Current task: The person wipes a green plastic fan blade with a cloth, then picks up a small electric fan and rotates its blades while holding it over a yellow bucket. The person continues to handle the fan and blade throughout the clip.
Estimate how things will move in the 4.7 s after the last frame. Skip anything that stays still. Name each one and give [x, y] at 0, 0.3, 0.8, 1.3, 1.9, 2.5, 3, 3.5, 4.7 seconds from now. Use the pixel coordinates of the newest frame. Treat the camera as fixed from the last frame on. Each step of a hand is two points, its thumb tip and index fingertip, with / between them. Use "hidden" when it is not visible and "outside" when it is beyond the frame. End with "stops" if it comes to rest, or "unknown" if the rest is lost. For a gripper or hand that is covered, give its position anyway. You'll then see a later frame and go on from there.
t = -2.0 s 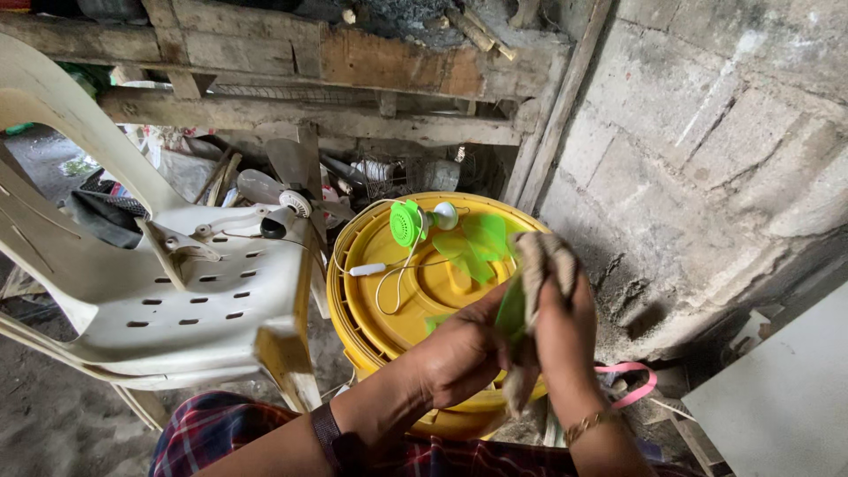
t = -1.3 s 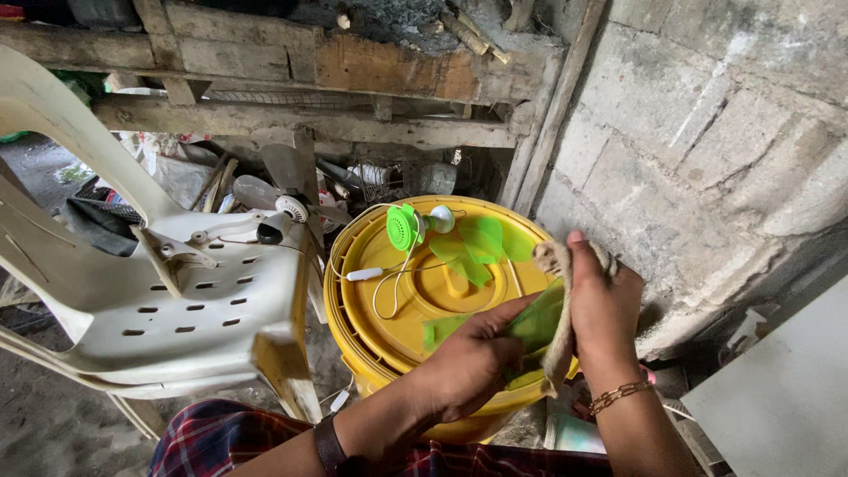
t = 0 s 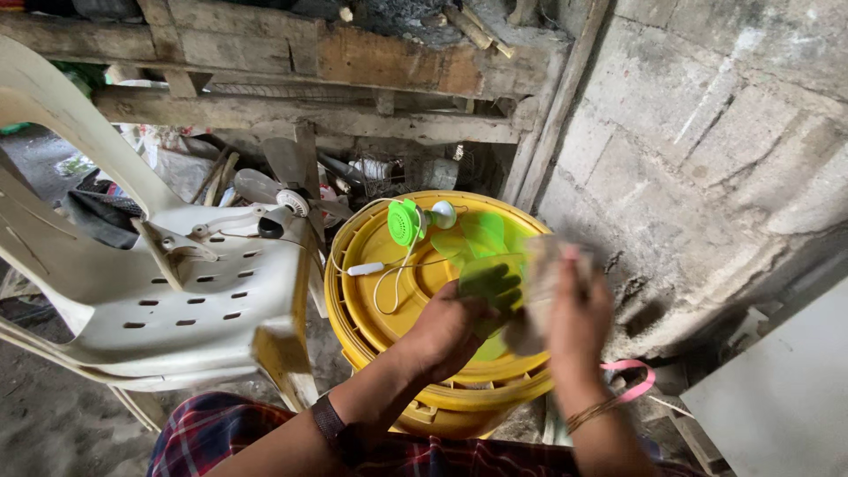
beige cloth: [543, 285] [522, 278] [532, 272] [547, 279] [563, 273] [546, 288] [538, 285] [533, 280] [538, 293]
translucent green fan blade: [493, 298] [501, 318] [512, 348] [506, 339] [512, 337] [507, 344] [514, 367] [514, 362] [511, 352]
left hand: [490, 309]/[503, 272] [508, 330]/[521, 309] [513, 322]/[513, 282] [512, 301]/[510, 280] [519, 304]/[519, 291] [520, 307]/[521, 298] [526, 331]/[523, 294] [522, 324]/[522, 299] [532, 307]/[567, 315]
right hand: [562, 256]/[549, 262] [515, 252]/[516, 271] [522, 240]/[528, 240] [533, 257]/[532, 251] [548, 270]/[552, 247] [521, 297]/[522, 263] [525, 296]/[534, 263] [520, 286]/[524, 267] [543, 262]/[543, 268]

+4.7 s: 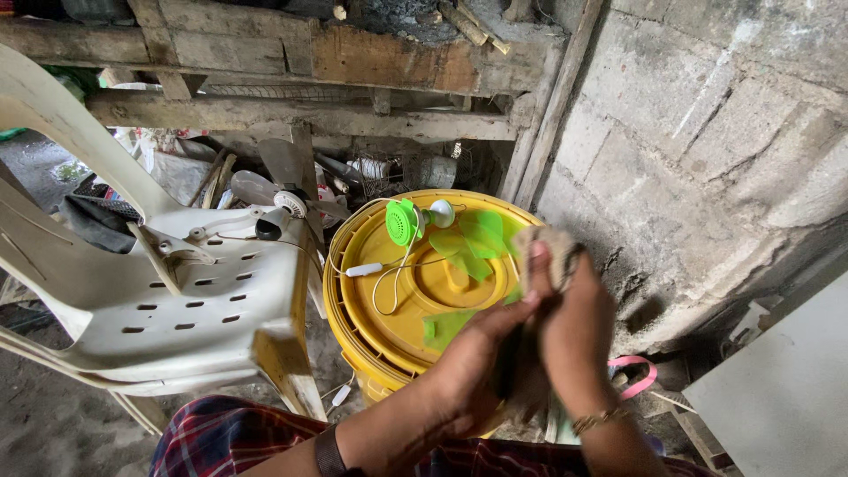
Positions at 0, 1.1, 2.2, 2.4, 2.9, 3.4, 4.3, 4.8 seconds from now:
beige cloth: [537, 285] [518, 386] [550, 347] [501, 391] [521, 361] [488, 372] [534, 274] [450, 363]
translucent green fan blade: [510, 344] [492, 233] hidden hidden hidden hidden hidden hidden
translucent green fan blade: [448, 327] [448, 327] [491, 319] [488, 326] [491, 366] [497, 346] [507, 318] [463, 234]
left hand: [530, 299]/[566, 306] [468, 225]/[464, 228] [473, 290]/[488, 295] [490, 290]/[511, 302] [528, 297]/[507, 334] [474, 265]/[505, 265] [477, 271]/[499, 268] [449, 220]/[449, 196]
right hand: [541, 254]/[541, 259] [505, 332]/[482, 355] [585, 286]/[578, 264] [508, 293]/[508, 258] [524, 249]/[516, 276] [486, 289]/[487, 240] [565, 228]/[541, 244] [484, 320]/[489, 301]

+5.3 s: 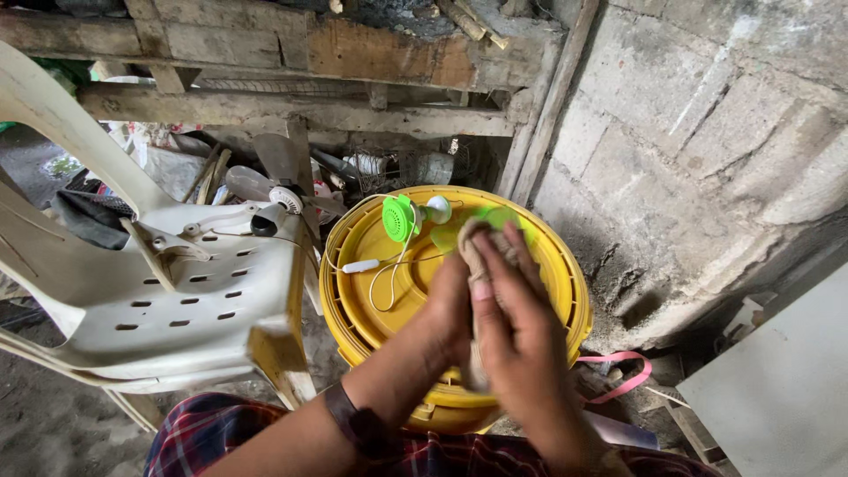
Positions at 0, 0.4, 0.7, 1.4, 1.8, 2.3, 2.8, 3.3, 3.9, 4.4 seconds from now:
beige cloth: [473, 291] [500, 358] [504, 348] [476, 357] [518, 332] [489, 397] [520, 380] [514, 389] [482, 412] [505, 397]
translucent green fan blade: hidden hidden hidden hidden [505, 305] [501, 340] [496, 373] stops
left hand: [473, 231]/[521, 239] [482, 243]/[525, 245] [502, 258]/[543, 269] [479, 229]/[526, 236] [491, 260]/[532, 259] [476, 259]/[528, 268] [509, 301]/[553, 332] [504, 309]/[549, 345] [462, 284]/[513, 305] [501, 309]/[535, 335]
right hand: [516, 277]/[507, 254] [508, 250]/[497, 241] [506, 252]/[500, 237] [507, 258]/[508, 225] [532, 238]/[522, 218] [496, 287]/[495, 258] [514, 270]/[516, 300] [507, 280]/[517, 313] [479, 306]/[478, 278] [511, 291]/[516, 308]

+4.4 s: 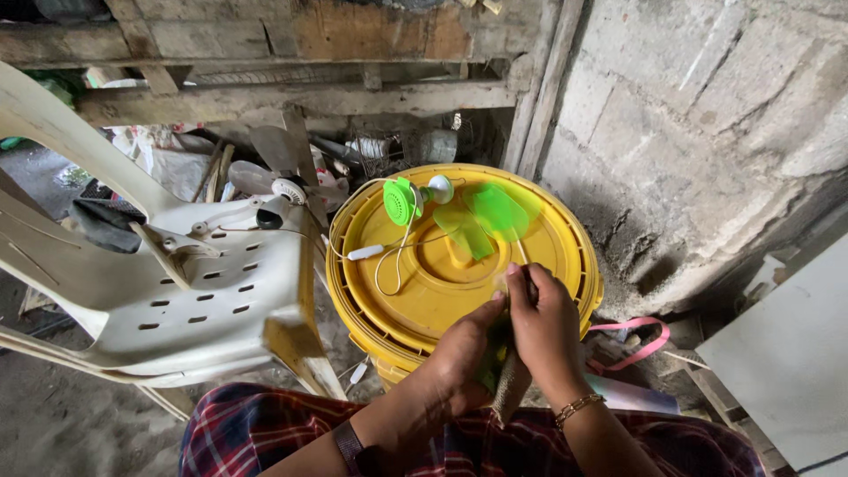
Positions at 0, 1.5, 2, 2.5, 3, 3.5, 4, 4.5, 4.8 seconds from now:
beige cloth: [510, 378] [524, 385] [581, 360] [596, 343] [542, 342] [560, 346] [523, 363] [545, 353] [534, 372]
translucent green fan blade: [496, 355] [553, 262] [569, 281] [585, 300] [571, 247] [564, 263] [557, 279] [551, 295] [550, 289]
left hand: [501, 290]/[538, 314] [536, 241]/[570, 234] [575, 263]/[620, 277] [594, 260]/[624, 276] [558, 251]/[557, 240] [567, 279]/[601, 294] [533, 260]/[565, 274] [537, 271]/[581, 280] [522, 259]/[563, 264]
right hand: [511, 271]/[517, 287] [562, 289]/[566, 273] [615, 253]/[627, 234] [611, 230]/[600, 253] [601, 260]/[577, 247] [591, 261]/[569, 254] [557, 280]/[549, 259] [579, 258]/[562, 256] [539, 267]/[545, 238]

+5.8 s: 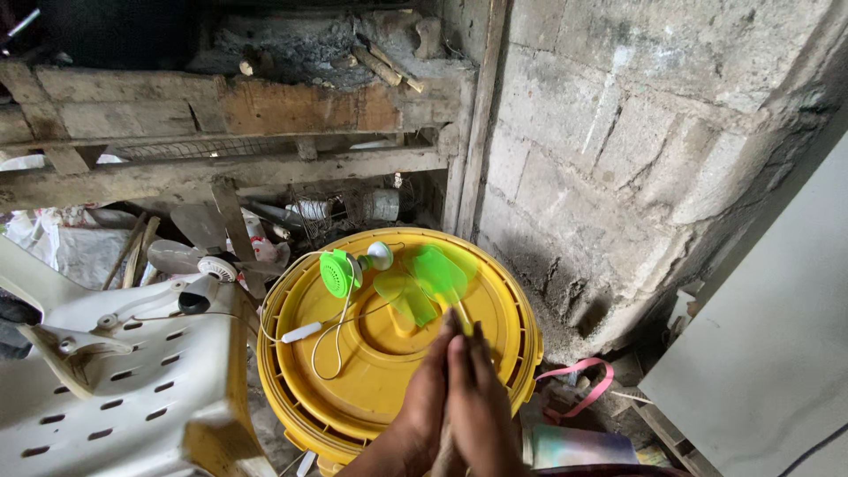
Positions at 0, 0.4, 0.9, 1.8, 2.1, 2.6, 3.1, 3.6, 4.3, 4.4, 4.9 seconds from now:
beige cloth: [447, 431] [481, 388] [455, 365] [444, 377] [461, 364] [437, 399] [447, 383] [479, 361] [421, 422] [420, 422] [424, 429]
translucent green fan blade: [467, 345] [458, 355] hidden hidden [448, 325] [453, 326] [459, 327] [465, 328] [421, 298] [421, 306] [434, 317]
left hand: [444, 324]/[482, 334] [471, 337]/[490, 348] [442, 315]/[441, 293] [437, 297]/[489, 308] [449, 326]/[479, 331] [425, 295]/[470, 300] [440, 293]/[484, 300] [486, 329]/[493, 346] [433, 307]/[422, 265] [428, 308]/[418, 265] [437, 325]/[395, 261]
right hand: [463, 343]/[476, 326] [477, 291]/[480, 315] [465, 314]/[435, 305] [443, 285]/[449, 276] [456, 279]/[467, 300] [423, 310]/[446, 278] [465, 300]/[467, 280] [487, 281]/[487, 301] [410, 370]/[427, 370] stops

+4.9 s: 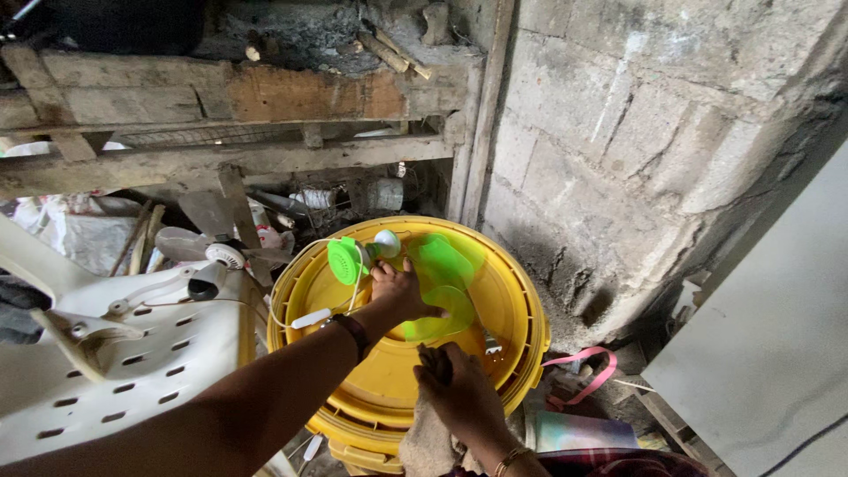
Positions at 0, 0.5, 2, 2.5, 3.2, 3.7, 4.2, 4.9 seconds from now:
beige cloth: [431, 424] [432, 409] [455, 341] [453, 342] [419, 375] stops
stack of green fan blades: [445, 262] [445, 262] [493, 246] [487, 246] [477, 253] [455, 309] [446, 361] [478, 277]
left hand: [443, 320]/[402, 257] [417, 275]/[391, 249] [466, 251]/[426, 229] [462, 251]/[436, 245] [453, 240]/[450, 235] [442, 266]/[460, 270] [461, 285]/[480, 302] [470, 270]/[455, 258]
right hand: [415, 370]/[439, 367] [420, 351]/[445, 335] [469, 370]/[480, 358] [467, 377]/[479, 357] [466, 363]/[470, 366] [503, 286]/[507, 266] [485, 277]/[481, 270] [541, 277]/[475, 281]

